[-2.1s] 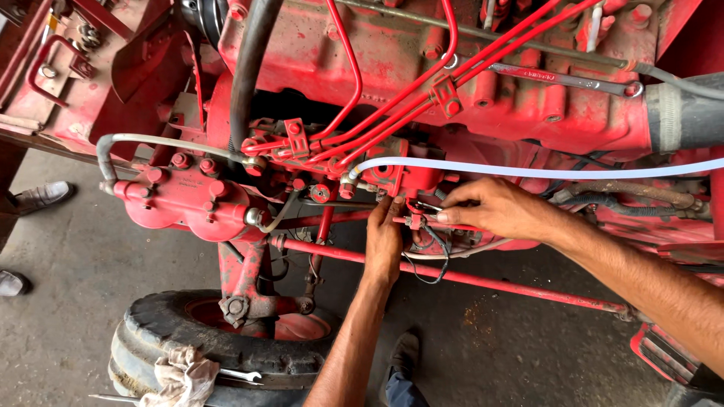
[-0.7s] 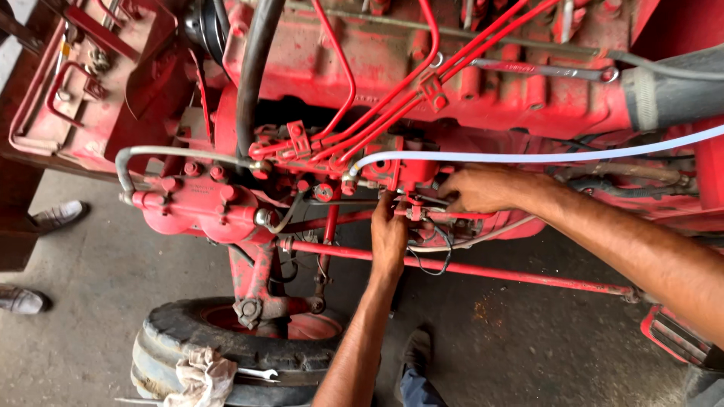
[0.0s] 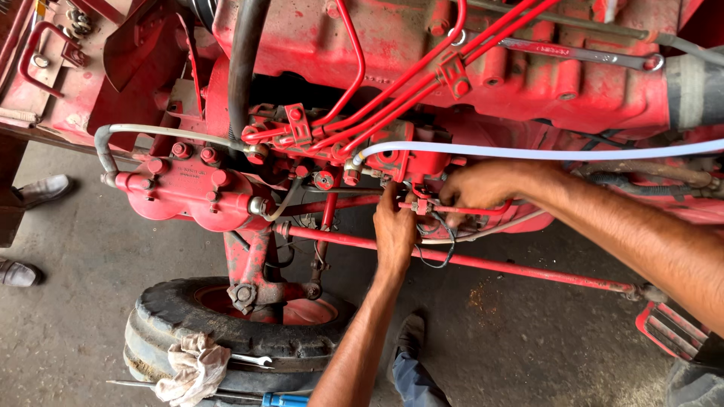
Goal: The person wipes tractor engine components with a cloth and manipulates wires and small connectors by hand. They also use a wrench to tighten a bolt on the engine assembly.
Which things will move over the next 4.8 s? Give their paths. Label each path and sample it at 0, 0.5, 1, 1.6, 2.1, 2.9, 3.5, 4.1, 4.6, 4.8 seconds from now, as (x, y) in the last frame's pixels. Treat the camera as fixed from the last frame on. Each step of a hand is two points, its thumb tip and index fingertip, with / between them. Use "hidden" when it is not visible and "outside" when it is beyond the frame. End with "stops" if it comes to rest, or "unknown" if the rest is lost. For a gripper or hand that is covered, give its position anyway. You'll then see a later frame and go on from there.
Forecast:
wrench with yellow grip: (432, 197) hidden hidden hidden (432, 198) (420, 197) (427, 194) (430, 187) (437, 182) (435, 185)
left hand: (413, 188)/(410, 187) (420, 193)/(401, 179) (414, 175)/(408, 167) (411, 161)/(395, 136) (402, 195)/(408, 185) (393, 190)/(395, 184) (393, 186)/(398, 179) (379, 194)/(410, 207) (412, 195)/(429, 204) (409, 195)/(429, 203)
right hand: (451, 226)/(459, 216) (442, 236)/(445, 232) (463, 179)/(464, 177) (446, 159)/(441, 146) (448, 206)/(437, 199) (432, 202)/(428, 194) (440, 203)/(434, 196) (448, 198)/(456, 195) (458, 195)/(467, 193) (451, 192)/(467, 181)

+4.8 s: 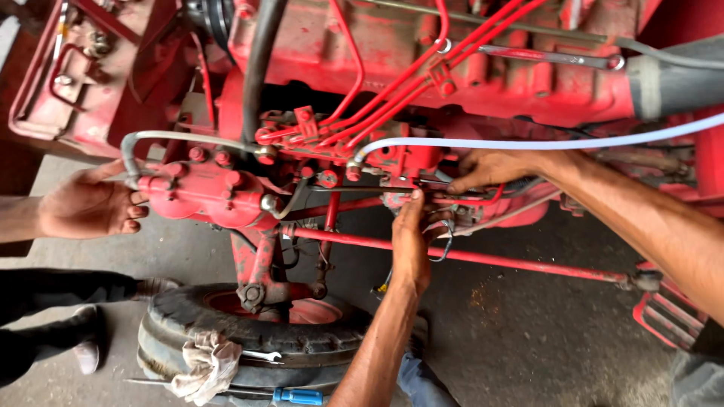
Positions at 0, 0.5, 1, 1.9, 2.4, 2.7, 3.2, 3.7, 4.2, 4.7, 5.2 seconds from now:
wrench with yellow grip: (439, 184) (437, 182) (431, 184) (421, 182) (420, 186) (422, 187) (448, 174) (447, 171) (436, 173) (433, 176) (444, 172)
left hand: (414, 193)/(433, 200) (415, 191)/(435, 198) (384, 180)/(380, 168) (399, 183)/(390, 187) (400, 183)/(391, 186) (395, 184)/(387, 186) (406, 177)/(394, 183) (282, 223)/(276, 210) (309, 215)/(313, 203) (384, 193)/(385, 169) (275, 233)/(248, 220)
right hand: (454, 190)/(470, 180) (453, 187)/(474, 181) (449, 185)/(442, 182) (432, 190)/(431, 193) (429, 185)/(427, 189) (435, 191)/(434, 206) (460, 181)/(461, 192) (459, 178)/(463, 177) (452, 180)/(457, 184) (446, 185)/(461, 185) (460, 180)/(465, 184)

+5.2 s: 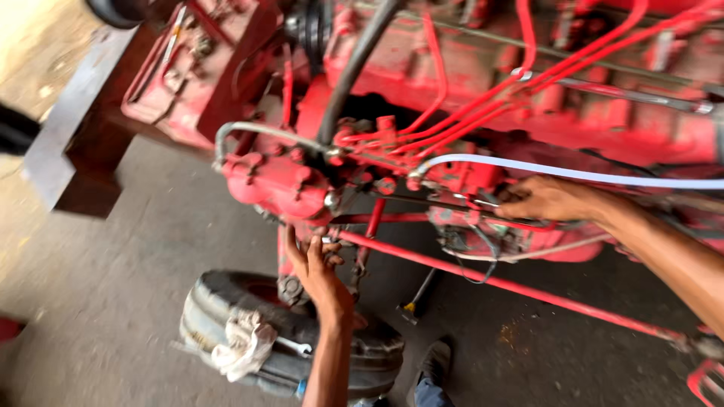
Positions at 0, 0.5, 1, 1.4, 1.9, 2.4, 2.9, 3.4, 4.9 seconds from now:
wrench with yellow grip: (486, 205) (441, 214) (455, 200) (464, 202) (452, 206) (460, 215) (455, 221) (466, 213) (465, 217)
small silver spanner: (327, 240) (355, 259) (352, 254) (350, 248) hidden hidden hidden hidden hidden
left hand: (315, 242)/(292, 227) (390, 253)/(394, 243) (402, 254)/(408, 250) (394, 261)/(402, 258) (410, 255)/(417, 251) (436, 221)/(447, 219) (438, 216)/(449, 212) stops
right hand: (503, 214)/(506, 219) (456, 221)/(470, 221) (470, 210)/(486, 213) (479, 212)/(498, 213) (465, 219)/(459, 211) (473, 227)/(466, 222) (465, 227)/(470, 233) (483, 219)/(486, 222) (478, 227)/(472, 220)

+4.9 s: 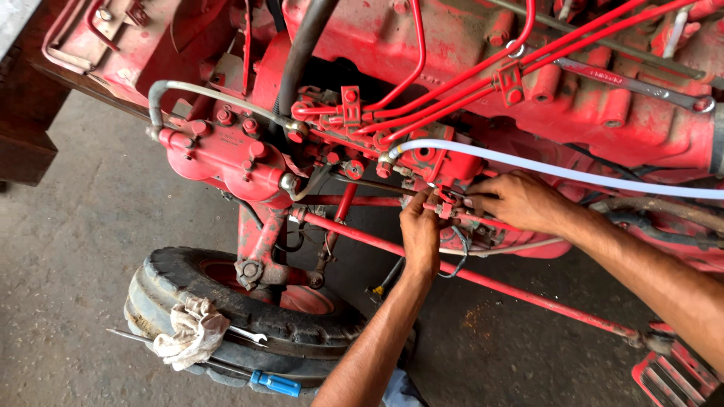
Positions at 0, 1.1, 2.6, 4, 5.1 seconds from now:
wrench with yellow grip: (459, 194) hidden hidden hidden (501, 216)
left hand: (434, 192)/(444, 190) (415, 182)/(409, 178) (401, 202)/(401, 181) (468, 174)/(472, 173) (443, 208)/(450, 197)
right hand: (473, 205)/(466, 197) (444, 188)/(446, 176) (455, 187)/(454, 183) (483, 193)/(478, 178) (490, 209)/(482, 202)

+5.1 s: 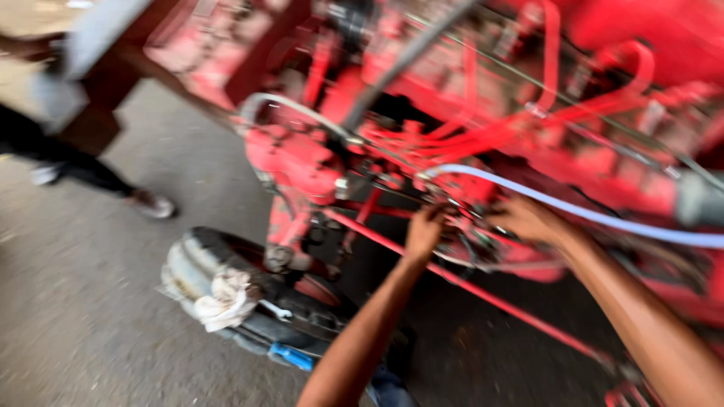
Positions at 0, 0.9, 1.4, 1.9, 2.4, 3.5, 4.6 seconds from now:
wrench with yellow grip: (493, 227) hidden hidden hidden (467, 212) (468, 211) (514, 262)
left hand: (443, 215)/(450, 207) (474, 198)/(469, 200) (475, 196)/(470, 200) (454, 198)/(464, 201) (443, 206)/(456, 202) (448, 213)/(459, 204) (456, 233)/(458, 227)
right hand: (485, 219)/(478, 213) (481, 199)/(471, 187) (495, 193)/(477, 186) (483, 207)/(483, 205) (474, 209)/(473, 208) (475, 215)/(475, 217) (530, 280)/(521, 263)

